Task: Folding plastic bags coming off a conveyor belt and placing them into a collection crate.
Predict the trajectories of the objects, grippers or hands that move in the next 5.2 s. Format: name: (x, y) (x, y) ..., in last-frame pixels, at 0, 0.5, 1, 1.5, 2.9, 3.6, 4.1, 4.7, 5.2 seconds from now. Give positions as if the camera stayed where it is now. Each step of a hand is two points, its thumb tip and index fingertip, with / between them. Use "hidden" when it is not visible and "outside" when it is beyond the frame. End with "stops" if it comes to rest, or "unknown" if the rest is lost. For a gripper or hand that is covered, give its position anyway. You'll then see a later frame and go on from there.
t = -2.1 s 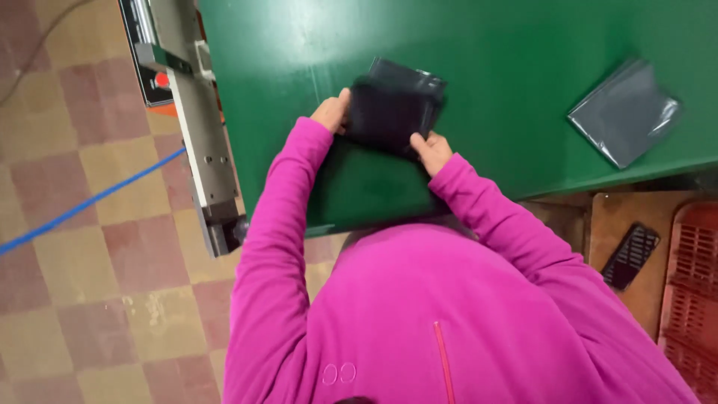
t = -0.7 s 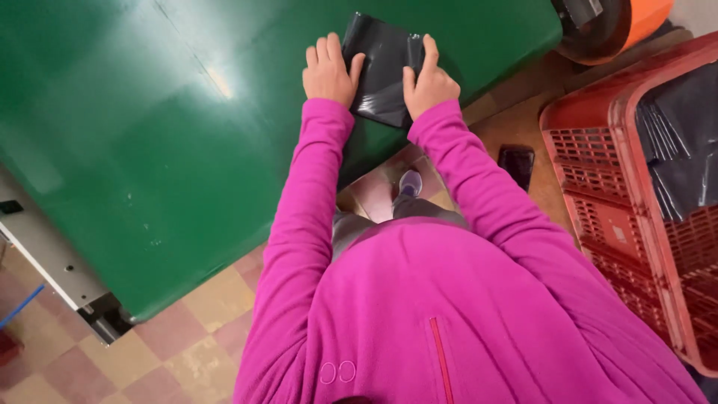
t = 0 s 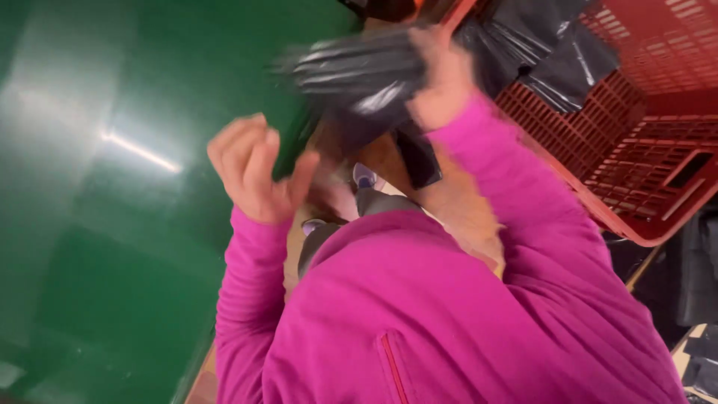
black plastic bag: (357, 81) outside (559, 22) (510, 125) stops
black plastic bag: hidden hidden hidden (171, 138) (229, 167) (218, 160) (239, 178) (260, 152) (290, 186)
left hand: (312, 146)/(273, 134) (341, 164)/(332, 152) (311, 192)/(305, 211) (326, 245)/(300, 242) (171, 190)/(172, 193) (168, 186)/(148, 191) (193, 231)/(222, 196) (276, 174)/(235, 155) (320, 233)/(317, 232)
right hand: (411, 82)/(418, 35) outside outside (362, 170)/(355, 156) (253, 85)/(254, 55) (222, 94)/(210, 72) (290, 148)/(280, 150) (256, 182)/(226, 144) (333, 232)/(300, 223)

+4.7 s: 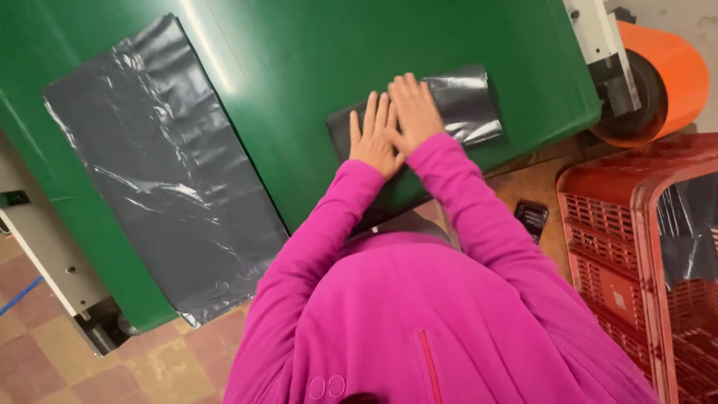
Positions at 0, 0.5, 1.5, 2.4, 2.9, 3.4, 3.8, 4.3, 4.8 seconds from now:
black plastic bag: (432, 114) (417, 159) (423, 175) (386, 208) stops
black plastic bag: (164, 171) (164, 171) (164, 171) (222, 209) (211, 155) (211, 166) (211, 177) (221, 201) (230, 205)
left hand: (407, 139)/(395, 98) (394, 213)/(391, 211) (312, 259)/(300, 257) (121, 348)/(140, 309) (94, 210)/(137, 204) (128, 216)/(111, 215) (190, 188)/(178, 171) (126, 233)/(113, 215) (198, 261)/(205, 267)
right hand: (384, 132)/(394, 83) (403, 221)/(388, 192) (424, 201)/(445, 182) (301, 269)/(305, 255) (222, 90)/(213, 107) (203, 108)/(211, 85) (187, 130)/(181, 120) (247, 215)/(232, 212) (224, 278)/(203, 269)

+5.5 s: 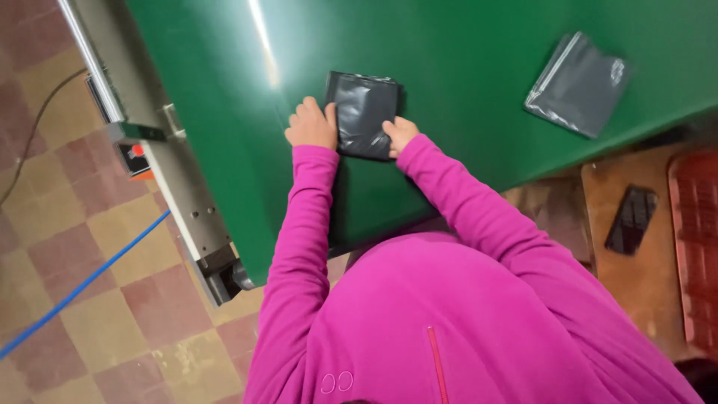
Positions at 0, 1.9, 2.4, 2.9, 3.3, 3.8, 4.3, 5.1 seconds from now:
black plastic bag: (365, 114) hidden outside outside stops
black plastic bag: hidden hidden hidden outside (576, 55) (556, 64) (508, 33) (520, 43)
left hand: (331, 105)/(313, 110) outside (605, 108)/(613, 89) (561, 148)/(567, 109) (559, 158)/(570, 134) (540, 95)/(536, 89) (434, 17)/(428, 23) (417, 43)/(464, 30)

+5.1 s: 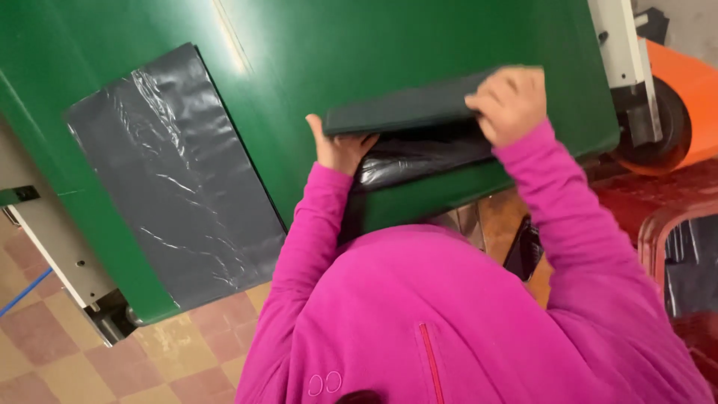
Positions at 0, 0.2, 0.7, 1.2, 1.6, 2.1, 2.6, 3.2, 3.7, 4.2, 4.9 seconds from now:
black plastic bag: (417, 123) (418, 137) (447, 143) (405, 170) (387, 163) (426, 207) stops
black plastic bag: (174, 180) (174, 180) (174, 180) (174, 180) (174, 180) (174, 180) (219, 204) (219, 197) (203, 186) (183, 201) (171, 216)
left hand: (310, 113)/(363, 101) (310, 138)/(341, 126) (422, 160)/(406, 122) (379, 226)/(376, 221) (349, 167)/(345, 179) (308, 230)/(293, 232) (194, 315)/(196, 308) (99, 223)/(118, 212) (142, 192)/(115, 180) (85, 196)/(148, 173) (168, 266)/(162, 264)
right hand: (474, 103)/(472, 99) (474, 154)/(466, 145) (408, 157)/(423, 113) (392, 232)/(378, 207) (416, 175)/(408, 175) (414, 221)/(417, 222) (319, 271)/(322, 268) (283, 152)/(268, 161) (218, 126)/(214, 99) (211, 189)/(189, 184) (199, 254)/(175, 241)

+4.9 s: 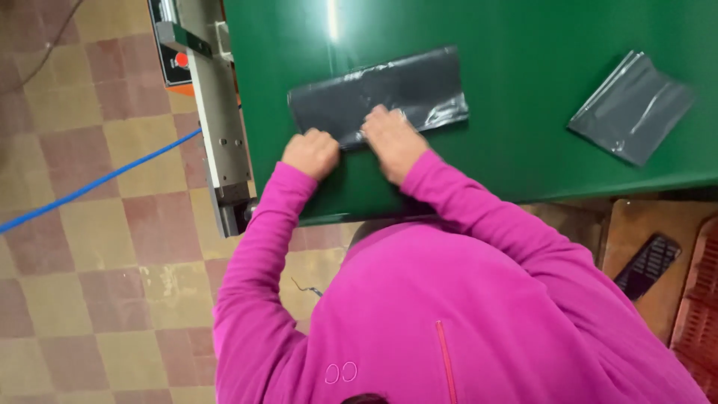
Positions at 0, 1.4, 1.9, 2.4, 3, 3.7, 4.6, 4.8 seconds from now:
black plastic bag: (379, 98) outside (696, 47) outside outside stops
left hand: (337, 155)/(334, 151) (706, 21)/(678, 11) (706, 28)/outside outside outside (696, 227)/(711, 203) (633, 234)/(689, 203) (650, 234)/(694, 224)
right hand: (385, 151)/(372, 127) outside outside outside outside outside outside (707, 244)/outside

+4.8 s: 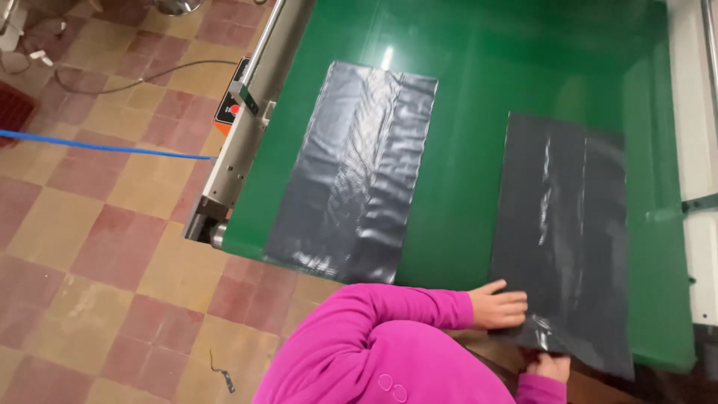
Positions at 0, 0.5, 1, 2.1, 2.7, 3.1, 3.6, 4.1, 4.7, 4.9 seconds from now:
black plastic bag: (561, 238) (495, 242) (488, 219) (495, 237) (481, 253) (490, 252) (513, 281) stops
black plastic bag: (355, 172) (355, 172) (355, 172) (355, 172) (355, 172) (355, 172) (355, 172) (317, 195) (256, 219) (281, 197)
left hand: (495, 324)/(521, 313) (482, 283)/(487, 278) (440, 171)/(435, 170) (412, 190)/(442, 201) (443, 279)/(440, 275) (470, 229)/(460, 235) (430, 250)/(421, 235) (301, 282)/(309, 269) (237, 263)/(239, 254) (251, 176)/(252, 172)
right hand: (538, 352)/(552, 333) (582, 339)/(580, 325) (543, 205)/(561, 201) (529, 270)/(527, 261) (453, 289)/(458, 263) (499, 281)/(494, 271) (489, 294)/(506, 283) (357, 306)/(344, 280) (369, 279)/(373, 268) (361, 203)/(364, 201)

